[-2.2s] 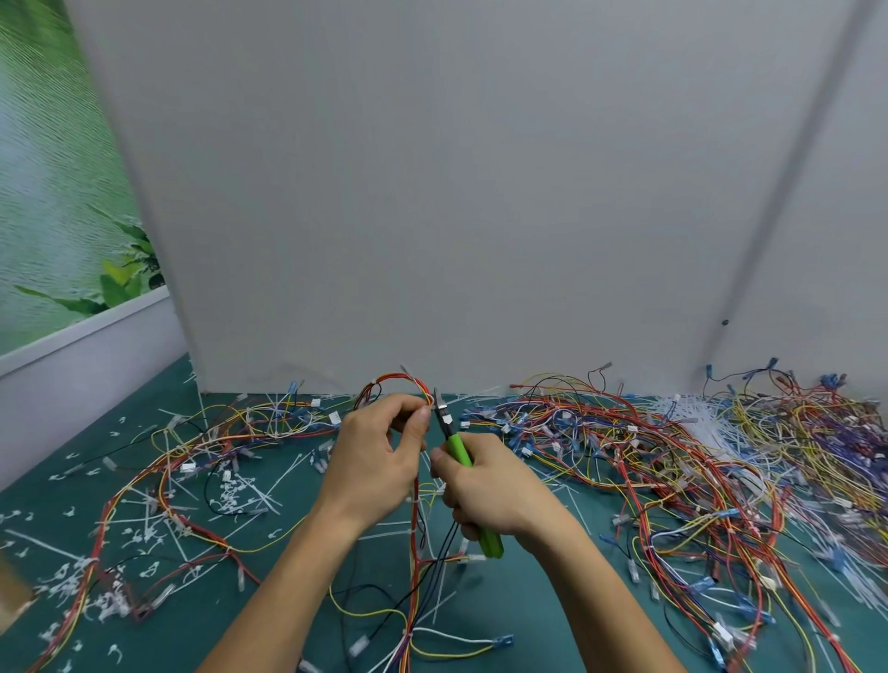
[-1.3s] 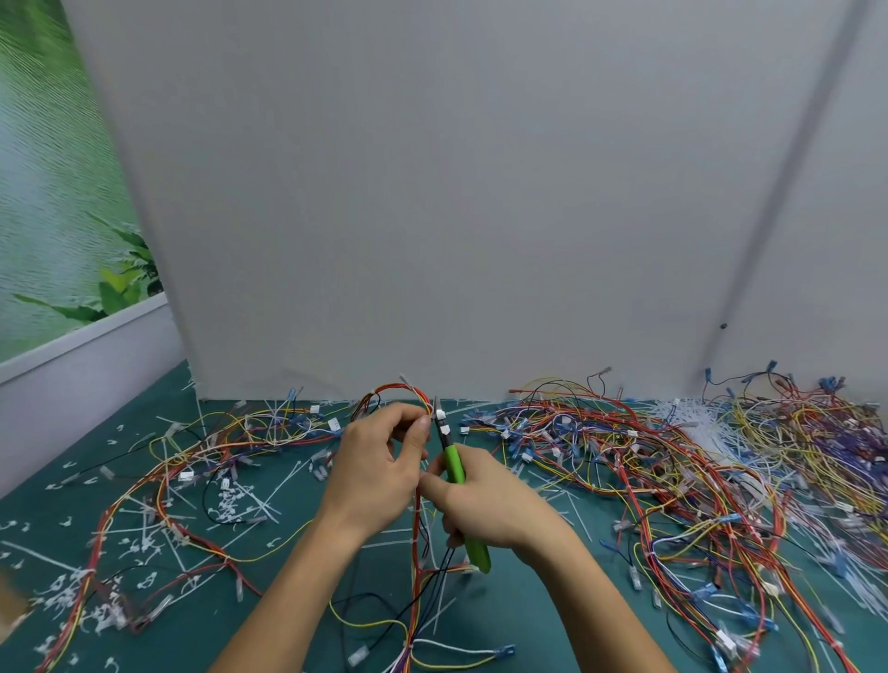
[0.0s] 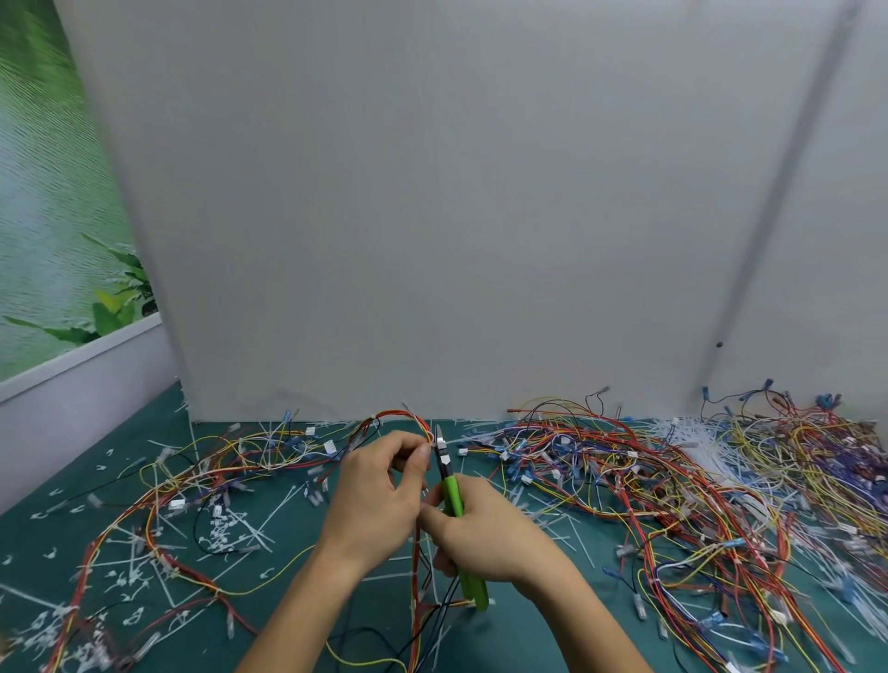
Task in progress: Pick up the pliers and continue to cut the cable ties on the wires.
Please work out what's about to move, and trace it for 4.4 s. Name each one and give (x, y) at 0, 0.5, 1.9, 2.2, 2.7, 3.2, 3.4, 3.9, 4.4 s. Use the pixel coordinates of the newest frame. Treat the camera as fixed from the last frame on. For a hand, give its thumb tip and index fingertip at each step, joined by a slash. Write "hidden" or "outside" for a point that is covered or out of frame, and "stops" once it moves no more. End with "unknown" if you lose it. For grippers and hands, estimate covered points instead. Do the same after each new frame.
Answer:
green-handled cutting pliers: (454, 500) (455, 497) (471, 475) (495, 460) (510, 452) (510, 447) (495, 461) (487, 465) (499, 455)
multicolored wire harness: (423, 468) (421, 466) (426, 480) (457, 473) (480, 472) (466, 469) (465, 471) (462, 470) (457, 472)
left hand: (426, 448)/(434, 453) (421, 444)/(429, 449) (394, 417)/(411, 412) (407, 431)/(423, 422) (452, 475)/(450, 496) (451, 461)/(453, 474) (463, 463)/(468, 478) (456, 463)/(472, 481) (463, 464)/(459, 473)
right hand: (414, 501)/(427, 518) (418, 484)/(434, 513) (429, 486)/(431, 490) (450, 468)/(448, 457) (465, 454)/(460, 448) (460, 476)/(474, 455) (454, 477)/(468, 464) (467, 474)/(475, 480) (458, 469)/(461, 455)

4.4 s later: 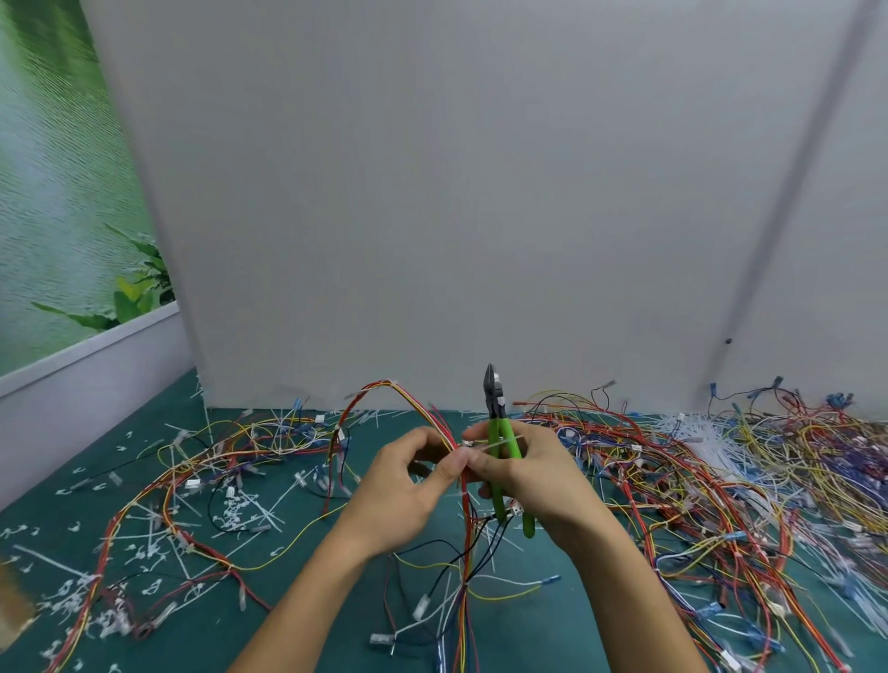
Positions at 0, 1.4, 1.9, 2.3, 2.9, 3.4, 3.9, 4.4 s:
green-handled cutting pliers: (502, 443) (501, 438) (509, 440) (532, 428) (507, 463) (484, 467) stops
multicolored wire harness: (461, 458) (460, 460) (462, 462) (473, 459) (428, 440) (433, 437) stops
left hand: (467, 450)/(463, 459) (477, 457)/(478, 452) (477, 462)/(470, 457) (468, 460)/(466, 453) (422, 425)/(428, 409) (430, 425)/(435, 403) (433, 433)/(438, 421) (437, 434)/(442, 420)
right hand: (462, 455)/(466, 442) (464, 447)/(466, 436) (470, 445)/(482, 435) (487, 425)/(498, 418) (482, 466)/(474, 466) (458, 464)/(457, 474) (449, 468)/(455, 488) (443, 461)/(473, 492)

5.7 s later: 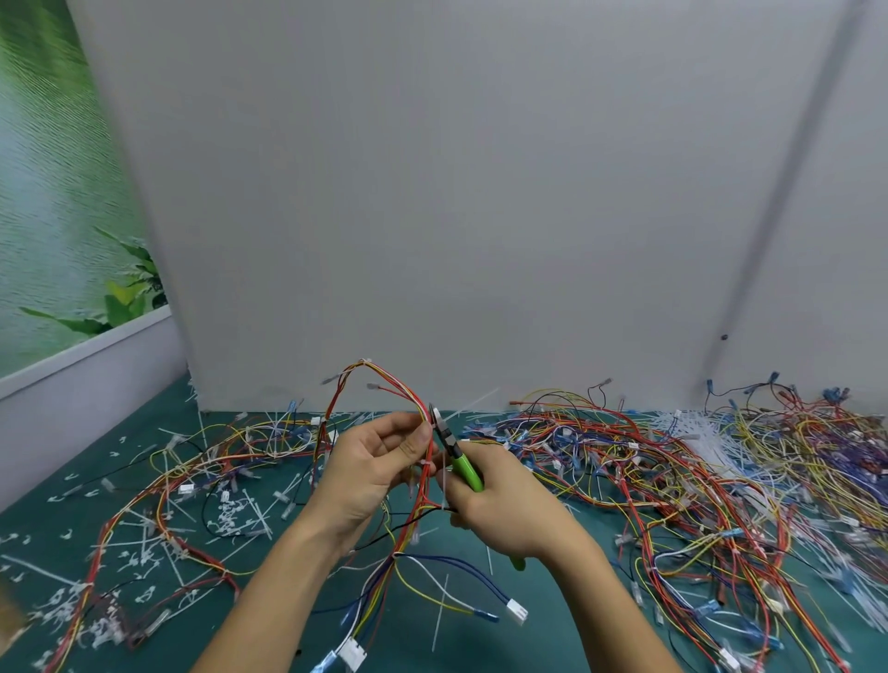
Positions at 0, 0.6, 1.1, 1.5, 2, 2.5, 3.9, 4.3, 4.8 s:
green-handled cutting pliers: (469, 473) (467, 473) (468, 470) (463, 472) (453, 471) (452, 459) (453, 464) stops
multicolored wire harness: (427, 438) (427, 437) (430, 435) (420, 438) (409, 435) (411, 428) stops
left hand: (429, 433)/(436, 425) (430, 431)/(442, 415) (434, 424)/(445, 408) (438, 426)/(443, 410) (424, 423)/(429, 406) (412, 417)/(418, 398) (416, 417)/(421, 405) stops
right hand: (443, 471)/(451, 488) (441, 469)/(445, 489) (442, 461)/(435, 484) (440, 468)/(452, 493) (421, 472)/(418, 472) (434, 472)/(443, 495) (437, 478)/(446, 500) (429, 474)/(434, 495) (427, 472)/(433, 490)

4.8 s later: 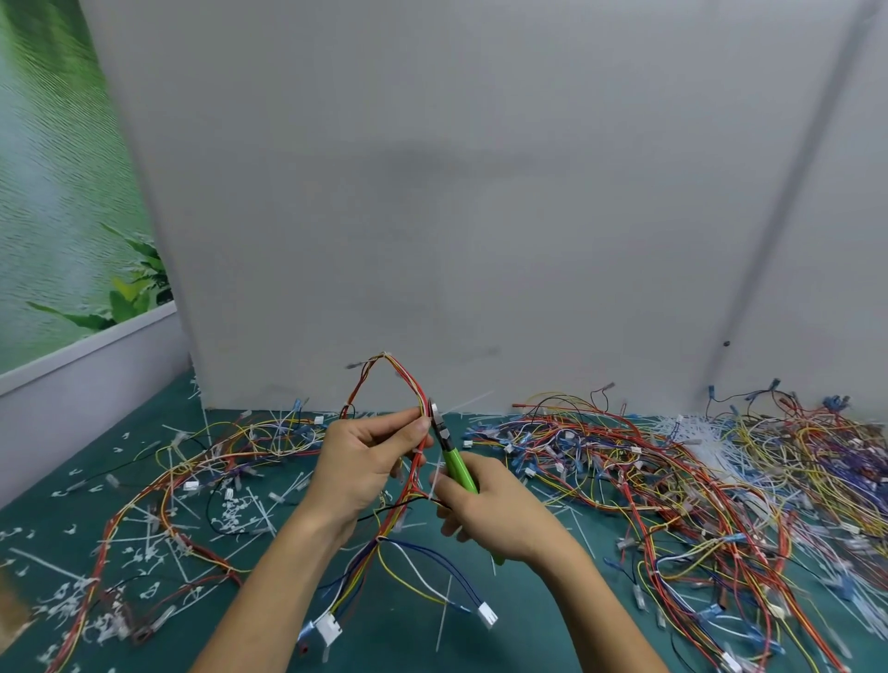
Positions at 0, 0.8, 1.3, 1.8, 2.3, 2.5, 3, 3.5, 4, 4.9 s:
left hand: (426, 422)/(433, 410) (430, 421)/(437, 409) (433, 425)/(439, 417) (427, 421)/(433, 419) (429, 423)/(435, 418) (427, 422)/(433, 416) (430, 426)/(434, 417) (426, 425)/(424, 413) (424, 420)/(429, 420) (424, 424)/(428, 429)
right hand: (433, 472)/(438, 490) (430, 469)/(443, 499) (436, 480)/(447, 505) (445, 484)/(452, 512) (438, 473)/(438, 491) (442, 473)/(452, 508) (437, 476)/(440, 498) (440, 474)/(447, 502) (440, 469)/(459, 498) (442, 472)/(447, 496)

